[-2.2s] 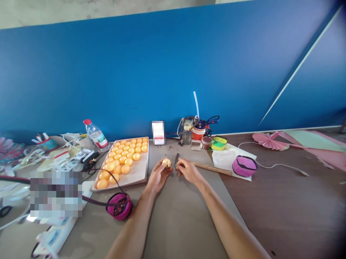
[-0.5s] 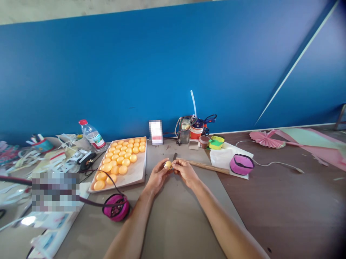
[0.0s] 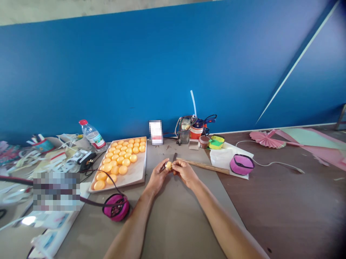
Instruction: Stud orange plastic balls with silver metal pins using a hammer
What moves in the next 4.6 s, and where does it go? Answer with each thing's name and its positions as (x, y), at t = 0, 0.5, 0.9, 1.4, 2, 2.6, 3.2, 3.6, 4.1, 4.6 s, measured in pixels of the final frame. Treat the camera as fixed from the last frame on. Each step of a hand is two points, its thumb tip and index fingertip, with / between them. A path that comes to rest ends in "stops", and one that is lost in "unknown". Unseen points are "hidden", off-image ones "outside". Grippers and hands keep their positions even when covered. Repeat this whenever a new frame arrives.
orange ball studded with silver pins: (169, 165) (170, 167) (167, 165) (166, 164) (166, 164) (166, 163) (168, 164) (168, 164) (167, 164) (161, 162)
left hand: (169, 168)/(169, 160) (170, 169)/(170, 161) (166, 165)/(167, 160) (167, 166)/(167, 160) (167, 166)/(170, 161) (164, 165)/(166, 159) (165, 164)/(168, 160) (165, 165)/(168, 160) (165, 165)/(167, 161) (160, 162)/(161, 157)
right hand: (172, 166)/(173, 167) (171, 166)/(174, 167) (177, 160)/(178, 160) (173, 164)/(173, 162) (173, 168)/(166, 161) (171, 168)/(167, 160) (170, 169)/(167, 161) (170, 166)/(168, 161) (171, 168)/(168, 161) (178, 161)/(177, 155)

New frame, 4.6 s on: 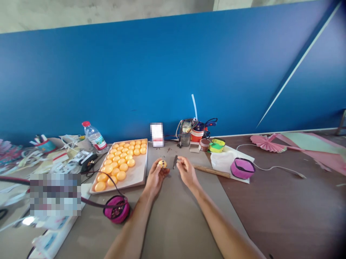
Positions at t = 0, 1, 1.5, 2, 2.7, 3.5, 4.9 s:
orange ball studded with silver pins: (162, 164) (152, 162) (160, 163) (166, 166) (167, 167) (168, 167) (165, 165)
left hand: (161, 164)/(162, 159) (150, 163)/(152, 160) (161, 165)/(157, 157) (164, 166)/(164, 160) (164, 167)/(166, 162) (166, 168)/(167, 163) (164, 165)/(165, 163)
right hand: (179, 163)/(178, 158) (164, 179)/(160, 180) (173, 169)/(171, 168) (171, 167)/(172, 168) (171, 167)/(171, 168) (171, 168)/(172, 169) (169, 170)/(168, 164)

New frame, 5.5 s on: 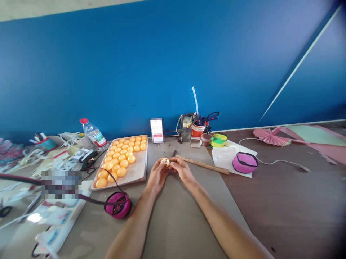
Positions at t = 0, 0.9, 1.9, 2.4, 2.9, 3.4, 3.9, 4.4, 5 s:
orange ball studded with silver pins: (165, 162) (163, 161) (156, 159) (166, 164) (174, 161) (172, 162) (171, 162) (174, 159) (174, 159)
small round magenta pouch with black trim: (118, 205) (118, 205) (118, 205) (118, 205) (118, 205) (118, 205) (141, 199) (161, 162) (164, 163)
pile of silver metal pins: hidden hidden hidden hidden hidden hidden (141, 200) (162, 161) (164, 161)
left hand: (165, 162)/(166, 160) (161, 160)/(163, 161) (155, 159)/(154, 155) (165, 164)/(165, 161) (167, 164)/(162, 157) (119, 226)/(102, 217) (148, 201)/(137, 188) (165, 166)/(158, 154) (161, 165)/(158, 155)
right hand: (171, 163)/(170, 161) (172, 161)/(172, 159) (166, 174)/(163, 174) (167, 168)/(168, 158) (173, 164)/(175, 158) (171, 166)/(173, 160) (171, 165)/(172, 159) (173, 161)/(174, 157) (173, 162)/(174, 157)

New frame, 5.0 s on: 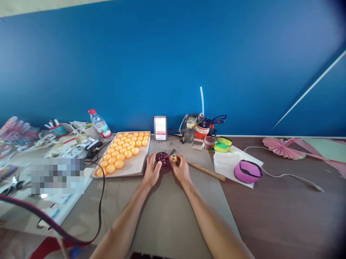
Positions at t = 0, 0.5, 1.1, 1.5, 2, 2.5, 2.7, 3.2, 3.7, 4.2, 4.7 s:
orange ball studded with silver pins: (174, 158) (173, 157) (174, 157) (173, 159) (173, 159) (173, 159) (175, 158) (167, 161) (160, 160) (154, 158) (156, 158)
small round magenta pouch with black trim: (163, 160) (163, 157) (164, 156) (163, 156) (165, 154) stops
left hand: (159, 163)/(158, 153) (161, 165)/(159, 153) (160, 165)/(161, 153) (161, 164)/(160, 151) (163, 165)/(164, 154) (163, 165)/(164, 155) (163, 165)/(163, 154) (161, 164)/(162, 159) (156, 158)/(160, 159) (153, 156)/(155, 155) (156, 157)/(157, 157)
right hand: (172, 161)/(174, 157) (172, 161)/(175, 155) (172, 160)/(175, 155) (172, 161)/(175, 155) (172, 162)/(174, 156) (172, 161)/(174, 155) (173, 160)/(176, 155) (166, 164)/(169, 159) (164, 168)/(163, 160) (164, 173)/(163, 162) (164, 173)/(162, 163)

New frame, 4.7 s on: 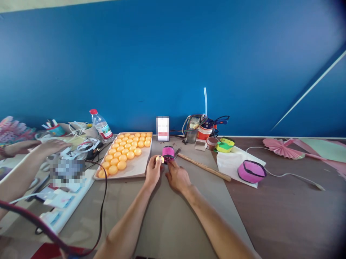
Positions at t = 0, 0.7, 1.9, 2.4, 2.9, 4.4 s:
small round magenta pouch with black trim: (169, 153) (168, 154) (166, 152) (168, 152) (176, 155) (200, 145)
pile of silver metal pins: hidden hidden (168, 164) (168, 170) (171, 170) (166, 166)
left hand: (160, 158)/(161, 157) (157, 157)/(160, 158) (155, 156)/(158, 156) (155, 155)/(158, 157) (160, 157)/(165, 157) (154, 155)/(156, 156)
right hand: (168, 174)/(166, 163) (175, 163)/(173, 159) (170, 168)/(166, 164) (175, 162)/(172, 156) (177, 157)/(179, 150) (176, 169)/(175, 169)

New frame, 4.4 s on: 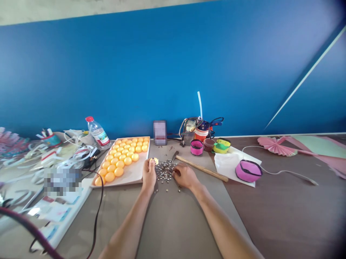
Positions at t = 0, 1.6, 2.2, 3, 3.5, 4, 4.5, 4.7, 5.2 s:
orange ball studded with silver pins: (155, 161) hidden (154, 160) (162, 164) (165, 162) (165, 164) (165, 163) (164, 162) (162, 163)
pile of silver metal pins: (165, 170) (166, 171) (168, 168) (172, 168) stops
right hand: (175, 173)/(174, 173) (179, 178)/(171, 179) (159, 197)/(153, 191) (177, 172)/(174, 170) (178, 167)/(176, 168) (179, 167)/(176, 169) (177, 165)/(175, 167) (176, 165)/(175, 168) (177, 163)/(177, 163)

